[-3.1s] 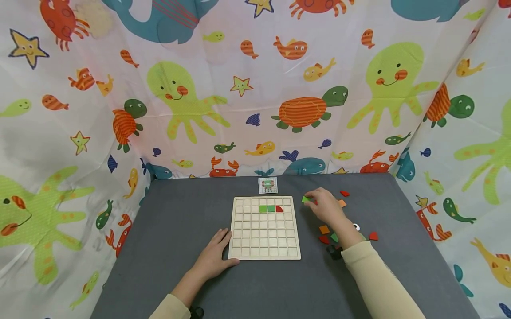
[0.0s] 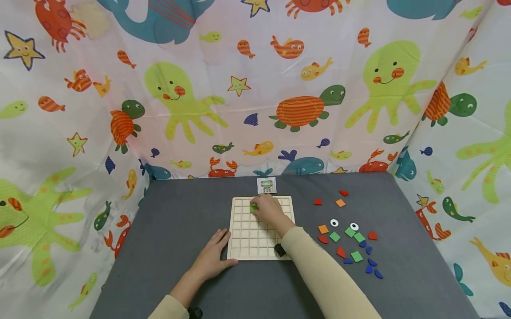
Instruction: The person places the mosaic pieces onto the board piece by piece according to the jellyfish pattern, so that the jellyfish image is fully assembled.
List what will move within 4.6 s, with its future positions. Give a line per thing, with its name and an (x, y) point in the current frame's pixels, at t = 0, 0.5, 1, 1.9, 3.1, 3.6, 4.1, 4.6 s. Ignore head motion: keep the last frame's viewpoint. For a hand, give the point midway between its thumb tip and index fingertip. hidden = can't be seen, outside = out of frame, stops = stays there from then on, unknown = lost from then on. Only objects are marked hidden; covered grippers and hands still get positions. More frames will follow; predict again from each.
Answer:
right hand: (253, 207) (253, 202) (256, 203) (275, 202) (313, 197) (317, 200) stops

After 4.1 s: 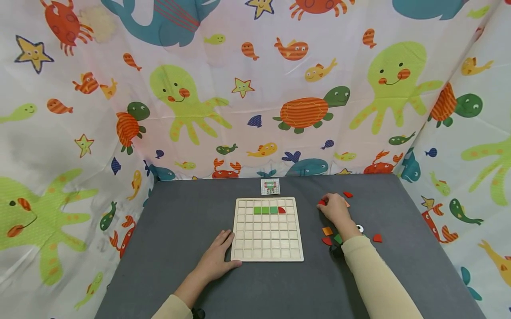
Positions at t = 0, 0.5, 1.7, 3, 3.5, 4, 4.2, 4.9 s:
red quarter-circle tile: (322, 203) (320, 205) (300, 197) (264, 202) (255, 205) (249, 208) stops
right hand: (320, 202) (321, 204) (300, 199) (267, 203) (257, 205) (251, 208) stops

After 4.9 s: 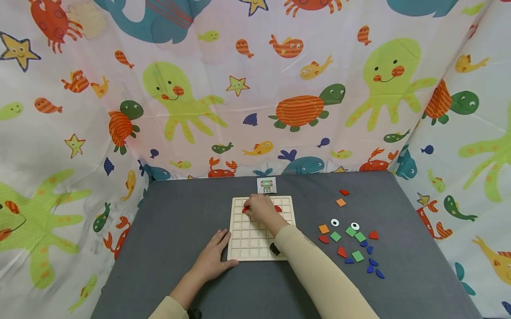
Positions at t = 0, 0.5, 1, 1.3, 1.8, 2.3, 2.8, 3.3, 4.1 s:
orange square tile: (323, 229) (323, 229) (323, 229) (323, 229) (323, 229) (323, 229) (323, 229) (324, 229) (315, 221)
right hand: (247, 209) (250, 203) (255, 203) (264, 205) (290, 209) (314, 213) (324, 222) (324, 227) (314, 220)

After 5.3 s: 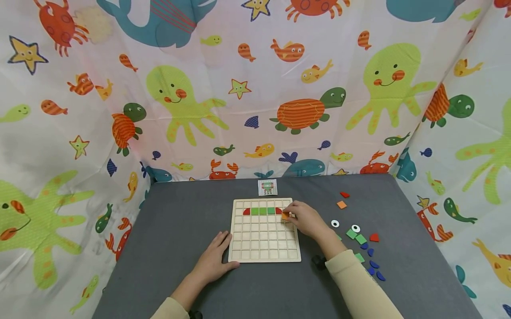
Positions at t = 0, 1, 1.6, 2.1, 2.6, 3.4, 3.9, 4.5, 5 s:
red quarter-circle tile: (345, 194) (345, 194) (345, 194) (345, 194) (345, 194) (345, 194) (345, 193) (343, 191) (331, 196)
right hand: (286, 215) (279, 217) (282, 218) (290, 207) (310, 197) (339, 189) (342, 191) (340, 194) (327, 194)

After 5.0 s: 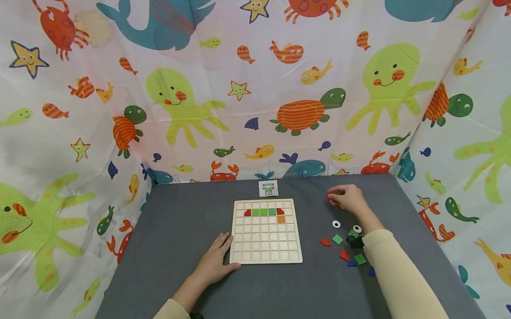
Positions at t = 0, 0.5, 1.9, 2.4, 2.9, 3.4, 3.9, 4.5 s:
red quarter-circle tile: (331, 197) (312, 205) (284, 224) stops
right hand: (328, 194) (312, 202) (285, 223) (283, 224) (283, 223) (295, 218) (316, 219) (343, 228)

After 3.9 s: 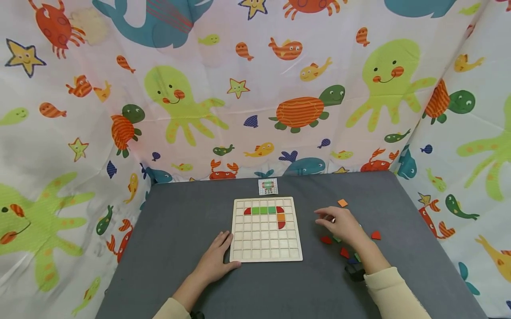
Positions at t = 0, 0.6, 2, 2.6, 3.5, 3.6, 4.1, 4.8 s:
green square tile: hidden hidden (360, 234) (346, 223) (316, 217) (313, 216) (297, 216) (278, 218)
right hand: (316, 217) (343, 226) (358, 234) (344, 223) (316, 217) (313, 217) (297, 215) (278, 218)

